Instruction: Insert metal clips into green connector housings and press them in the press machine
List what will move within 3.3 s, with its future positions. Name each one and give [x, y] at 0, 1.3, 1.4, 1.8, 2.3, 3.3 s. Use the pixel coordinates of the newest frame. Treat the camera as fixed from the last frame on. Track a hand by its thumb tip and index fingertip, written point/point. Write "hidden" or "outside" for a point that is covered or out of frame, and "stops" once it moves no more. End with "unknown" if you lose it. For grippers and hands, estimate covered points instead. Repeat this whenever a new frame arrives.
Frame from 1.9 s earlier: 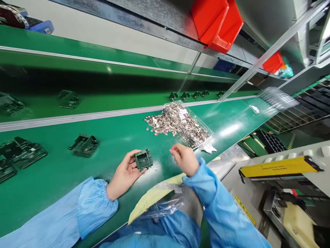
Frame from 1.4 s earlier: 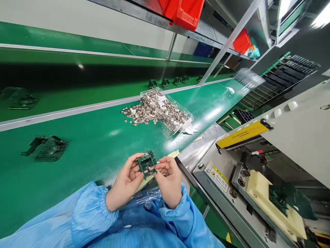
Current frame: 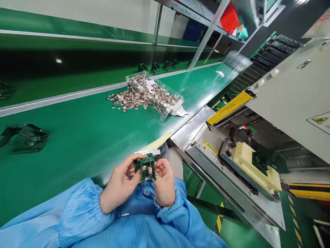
green connector housing: [145, 167] [153, 142] [152, 139] [150, 146] [154, 152] [166, 163]
left hand: [145, 172]/[145, 159] [153, 144]/[150, 135] [151, 142]/[148, 132] [150, 149]/[145, 140] [150, 156]/[151, 144] [163, 164]/[165, 151]
right hand: [149, 169]/[156, 168] [151, 157]/[147, 163] [150, 158]/[148, 165] [162, 157]/[158, 156] [157, 155]/[154, 154] [172, 176]/[173, 152]

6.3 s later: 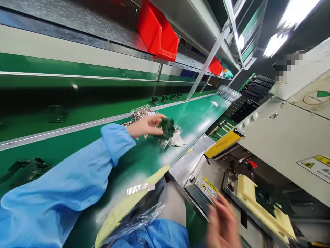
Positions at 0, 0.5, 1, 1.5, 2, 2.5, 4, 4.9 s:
green connector housing: [167, 127] [104, 102] [118, 107] stops
green connector housing: [58, 114] [58, 114] [79, 140] [101, 168] [101, 174] [107, 171] [130, 186] [132, 195]
left hand: [164, 133]/[166, 119] [108, 102]/[102, 99] [93, 105]/[87, 101] [101, 170]/[94, 156] [94, 181]/[95, 155] [103, 178]/[96, 163] [122, 185]/[125, 175] [124, 204]/[129, 185]
right hand: [198, 197]/[204, 188] [173, 141]/[175, 143] [179, 140]/[181, 136] [148, 139]/[146, 139] [145, 145]/[146, 145] [148, 147]/[145, 146] [127, 184]/[132, 181] [130, 199]/[140, 198]

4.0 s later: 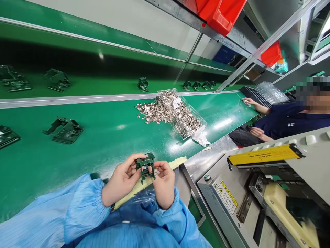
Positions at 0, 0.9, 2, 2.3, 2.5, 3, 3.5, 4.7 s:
green connector housing: [146, 167] [147, 176] [157, 161] [155, 160] [159, 165] [161, 160] [151, 164] [193, 208]
left hand: [143, 168]/[146, 158] [145, 186]/[150, 170] [164, 176]/[161, 161] [164, 171]/[157, 159] [167, 175]/[162, 162] [165, 168]/[165, 155] [157, 175]/[153, 161] [205, 233]/[218, 211]
right hand: [148, 168]/[153, 167] [150, 184]/[159, 185] [161, 176]/[160, 179] [159, 179]/[156, 184] [160, 179]/[155, 187] [158, 182]/[151, 186] [168, 184]/[164, 184] outside/[228, 229]

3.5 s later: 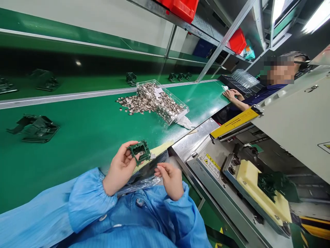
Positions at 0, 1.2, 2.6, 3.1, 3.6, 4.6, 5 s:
green connector housing: [267, 185] [267, 185] [203, 165] [174, 97] [109, 75] stops
green connector housing: [140, 152] [215, 202] hidden hidden hidden hidden hidden
green connector housing: [44, 80] [44, 80] [44, 80] [44, 80] [44, 80] [89, 128] [100, 134]
left hand: [142, 154]/[138, 143] [187, 187]/[198, 168] [201, 175]/[206, 163] [168, 101]/[168, 90] [105, 72]/[91, 64] [108, 143]/[85, 111] [104, 144]/[97, 120]
right hand: [157, 164]/[154, 166] [197, 219]/[206, 178] unknown

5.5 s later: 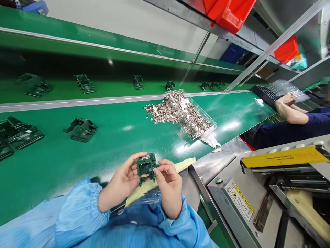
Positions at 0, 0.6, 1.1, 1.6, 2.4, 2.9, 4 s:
green connector housing: [146, 167] [148, 172] [150, 176] [158, 159] [166, 165] [168, 156] [171, 185]
left hand: [148, 177]/[147, 156] [146, 174]/[148, 161] [151, 179]/[151, 165] [164, 171]/[162, 156] [173, 173]/[170, 159] [170, 163]/[169, 150] [171, 194]/[171, 177]
right hand: [155, 170]/[155, 173] [150, 171]/[153, 173] [154, 177]/[158, 179] [176, 189]/[174, 187] [173, 177]/[167, 182] [165, 182]/[162, 185] [176, 190]/[177, 192]

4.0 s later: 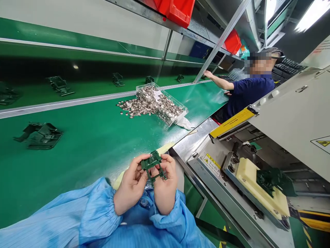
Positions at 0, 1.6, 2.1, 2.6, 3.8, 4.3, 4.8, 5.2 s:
green connector housing: [267, 181] [221, 178] [208, 169] [110, 69] [113, 78] stops
green connector housing: [154, 167] [265, 180] hidden hidden hidden hidden hidden hidden
green connector housing: [61, 85] [61, 85] [61, 85] [61, 85] [120, 135] [137, 148] [142, 155] [141, 158]
left hand: [150, 170]/[148, 157] [207, 179]/[212, 165] [202, 170]/[205, 158] [119, 77]/[107, 73] [127, 146]/[114, 123] [142, 161]/[134, 145] [140, 164]/[140, 151] [138, 161]/[139, 152]
right hand: [153, 166]/[155, 167] outside unknown

